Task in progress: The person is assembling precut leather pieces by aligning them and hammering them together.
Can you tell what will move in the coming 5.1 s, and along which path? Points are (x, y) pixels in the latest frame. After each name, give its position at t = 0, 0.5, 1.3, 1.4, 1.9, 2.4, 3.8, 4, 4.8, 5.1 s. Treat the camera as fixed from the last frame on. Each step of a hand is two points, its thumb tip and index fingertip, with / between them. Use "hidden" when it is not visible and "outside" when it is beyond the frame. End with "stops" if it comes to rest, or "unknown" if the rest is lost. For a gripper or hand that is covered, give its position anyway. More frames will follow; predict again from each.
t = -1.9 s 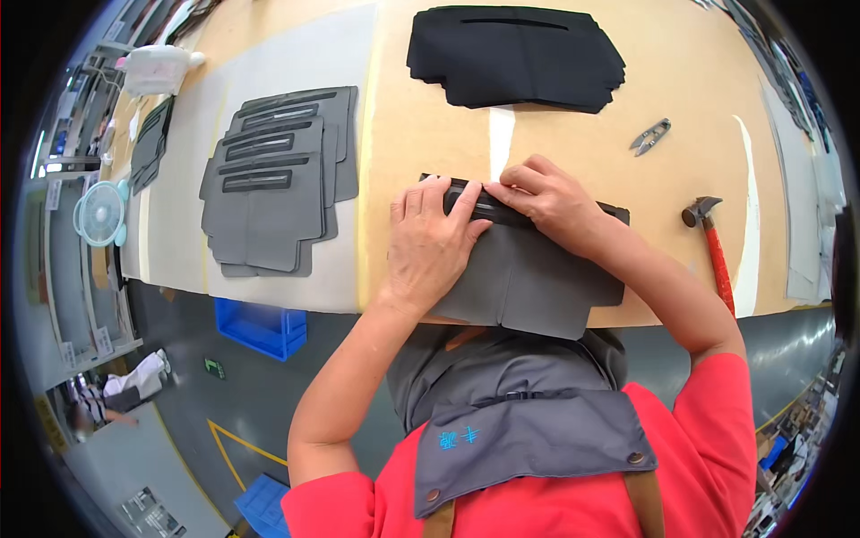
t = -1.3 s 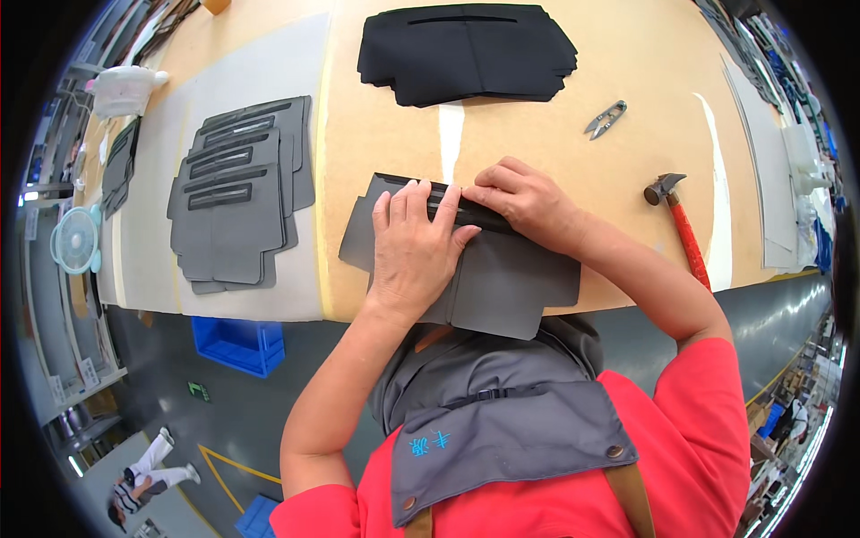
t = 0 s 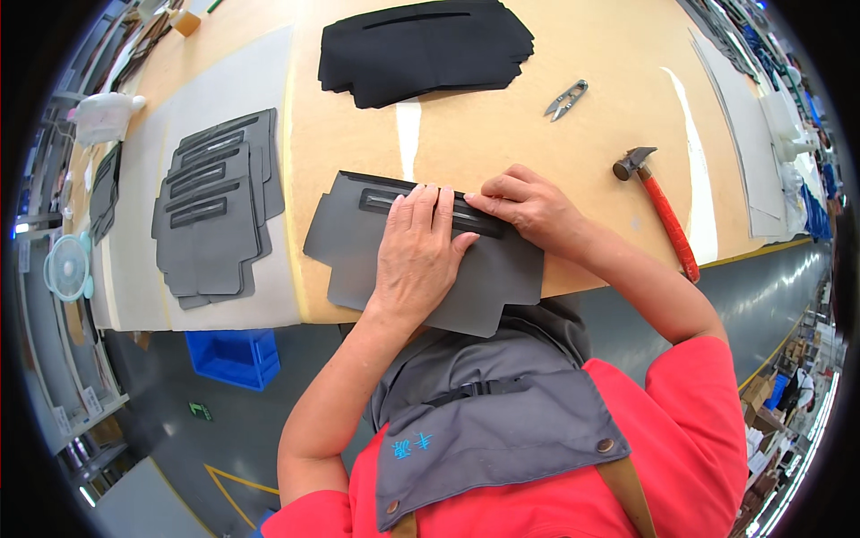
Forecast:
gray leather piece with black-trimmed slot: (423, 253) (421, 252) (415, 249) (415, 252) (469, 224) (474, 229) (478, 223) (475, 230) (471, 191) (470, 196)
metal thread snips: (566, 100) (566, 100) (566, 100) (567, 107) (472, 147) (468, 159) (488, 141) (481, 172) (463, 213) (456, 228)
left hand: (471, 234)/(453, 189) (495, 246)/(475, 198) (419, 190)/(425, 159) (398, 189)/(401, 166) (426, 212)/(425, 204) (407, 214)/(415, 220) (435, 232)/(437, 234) (428, 194)/(424, 202) (406, 212)/(416, 217) (413, 220)/(418, 219)
right hand: (502, 214)/(474, 200) (523, 226)/(497, 202) (577, 102)/(568, 86) (576, 106)/(572, 90) (454, 167)/(449, 174) (458, 176)/(453, 186) (460, 162)/(466, 164) (454, 173)/(465, 183) (485, 202)/(457, 196) (474, 229)/(451, 239)

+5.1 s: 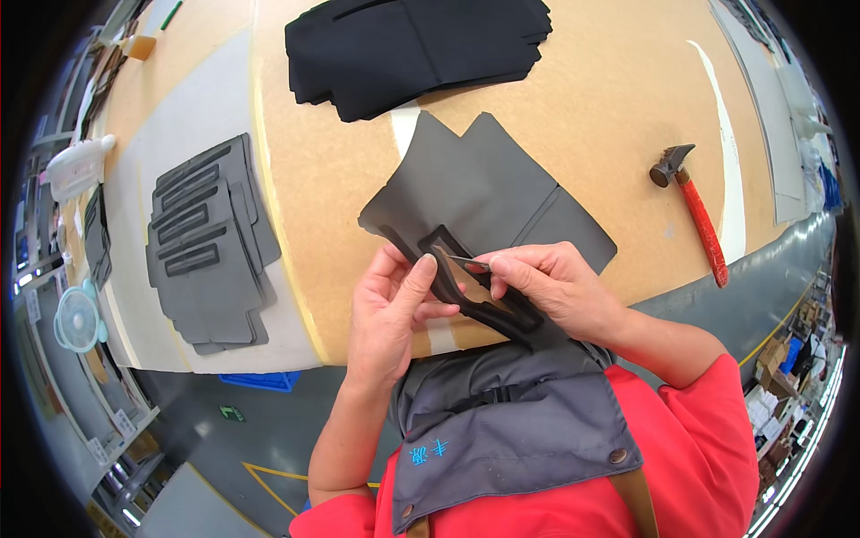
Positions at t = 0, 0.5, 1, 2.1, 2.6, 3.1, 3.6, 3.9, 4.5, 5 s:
gray leather piece with black-trimmed slot: (489, 219) (491, 219) (475, 225) (500, 239) (535, 288) (520, 301) (514, 306) (509, 298) stops
metal thread snips: (477, 264) (470, 257) (499, 237) (594, 128) (483, 213) (495, 211) (493, 225) (494, 208) (497, 261) (498, 263)
left hand: (426, 257)/(431, 249) (433, 263)/(437, 251) (405, 261)/(420, 257) (471, 176)/(456, 159) (429, 278)/(377, 228) (461, 281)/(435, 240) (468, 287)/(468, 270) (463, 276)/(459, 263) (465, 280)/(462, 267) (469, 281)/(466, 271)
right hand: (496, 260)/(470, 266) (491, 256)/(463, 264) (486, 249)/(472, 232) (561, 147)/(542, 151) (493, 241)/(499, 219) (479, 242)/(486, 230) (479, 246)/(482, 237) (496, 236)/(484, 214) (512, 261)/(499, 255) (512, 262)/(498, 257)

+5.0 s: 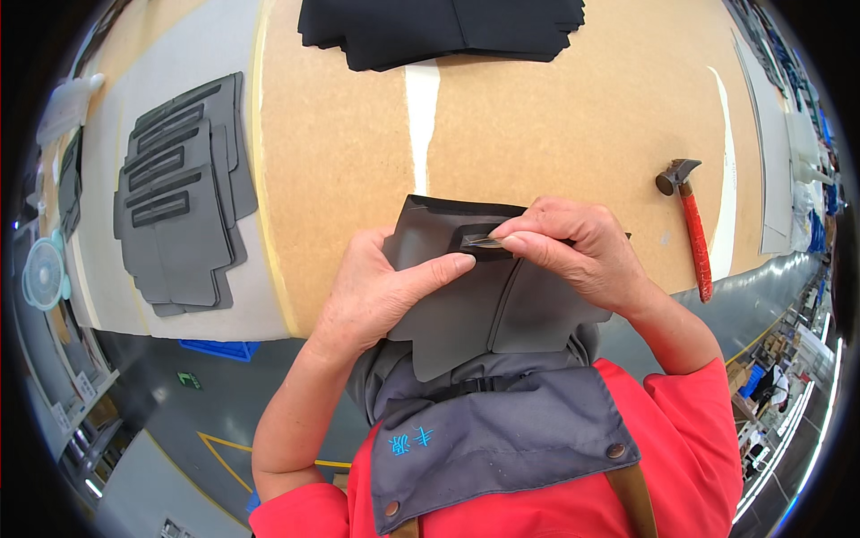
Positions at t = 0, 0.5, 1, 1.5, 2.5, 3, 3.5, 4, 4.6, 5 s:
gray leather piece with black-trimmed slot: (500, 284) (500, 284) (518, 280) (519, 286) (512, 279) (486, 277) (478, 281) (479, 284) (474, 288) (485, 270)
metal thread snips: (497, 243) (500, 243) (512, 273) (511, 271) (548, 227) (597, 87) stops
left hand: (467, 259)/(462, 248) (466, 263)/(462, 247) (458, 255)/(468, 253) (466, 266)/(472, 256) (446, 242)/(450, 234) (385, 224)/(363, 195) (418, 240)/(400, 231) (395, 226)/(388, 228) (390, 225)/(380, 224) (385, 223)/(370, 220)
right hand: (514, 244)/(498, 237) (519, 246)/(507, 243) (525, 275)/(510, 273) (526, 273)/(510, 274) (567, 225)/(553, 227) (443, 226)/(444, 210) (435, 229)/(432, 227) (457, 224)/(450, 189) (455, 233)/(450, 195) (576, 227)/(585, 188)

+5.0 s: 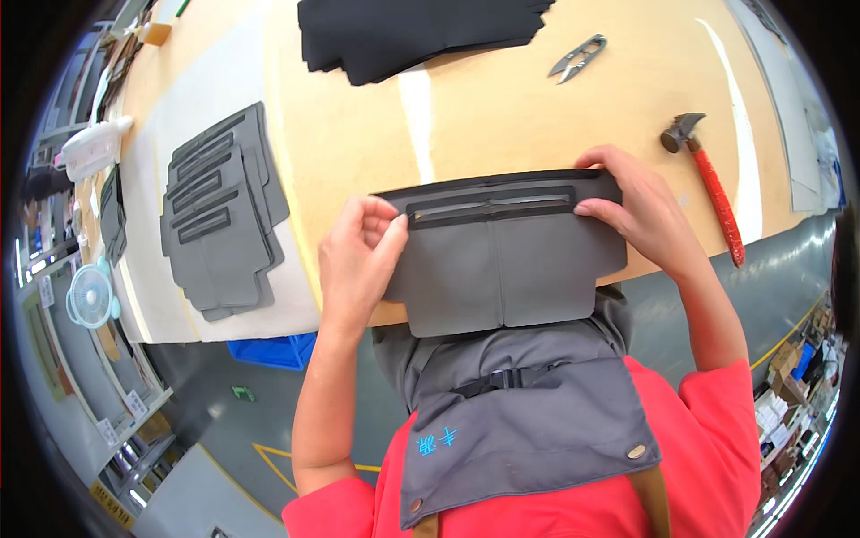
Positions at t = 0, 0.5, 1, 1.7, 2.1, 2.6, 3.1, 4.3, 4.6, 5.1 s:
gray leather piece with black-trimmed slot: (499, 252) (485, 253) (482, 243) (482, 248) (476, 250) (478, 253) (509, 259) (488, 243) (486, 246) (483, 248)
left hand: (402, 220)/(389, 218) (498, 194)/(487, 185) (504, 197)/(500, 199) (486, 246)/(483, 235) (488, 244)/(487, 235) (485, 244)/(484, 236) (448, 242)/(426, 212) (402, 221)/(397, 220) (403, 217)/(396, 214) (401, 214)/(394, 212)
right hand: (583, 200)/(585, 160) (531, 179)/(533, 160) (522, 201)/(530, 187) (532, 180)/(541, 178) (539, 179)/(548, 178) (544, 167)/(550, 156) (468, 207)/(468, 184) (446, 218)/(444, 202) (446, 216)/(436, 204) (464, 223)/(427, 209)

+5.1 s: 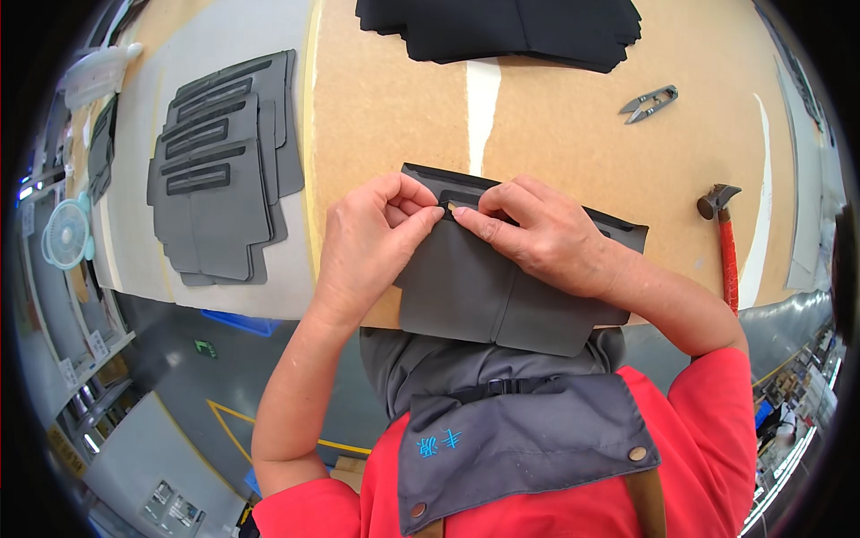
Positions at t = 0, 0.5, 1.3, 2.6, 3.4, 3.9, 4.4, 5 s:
left hand: (434, 209)/(426, 205) (434, 204)/(423, 202) (434, 204)/(422, 203) (424, 228)/(437, 205) (427, 248)/(456, 213) (444, 261)/(475, 222) (461, 272)/(490, 232) (472, 282)/(500, 238)
right hand: (498, 235)/(465, 213) (499, 240)/(460, 209) (492, 237)/(460, 207) (491, 232)/(462, 208) (517, 242)/(483, 221) (529, 248)/(497, 228) (543, 252)/(522, 228) (550, 262)/(535, 242)

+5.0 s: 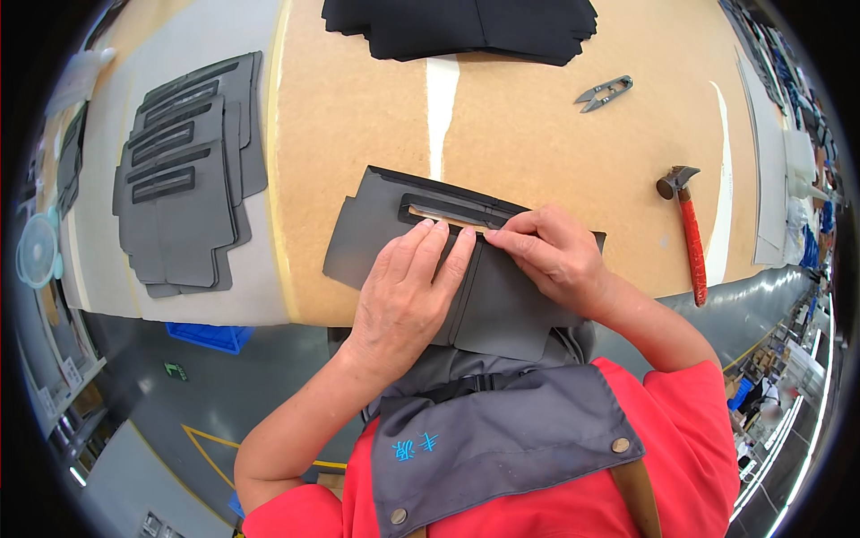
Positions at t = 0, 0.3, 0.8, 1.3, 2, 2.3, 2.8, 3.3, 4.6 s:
left hand: (436, 276)/(461, 229) (444, 280)/(469, 235) (447, 290)/(466, 246) (449, 288)/(469, 245) unknown
right hand: (513, 250)/(497, 230) (517, 260)/(490, 236) (513, 256)/(493, 235) (520, 267)/(491, 242) (519, 265)/(499, 243) (518, 266)/(497, 245) (526, 265)/(502, 245) (536, 270)/(518, 249) (562, 279)/(546, 263)

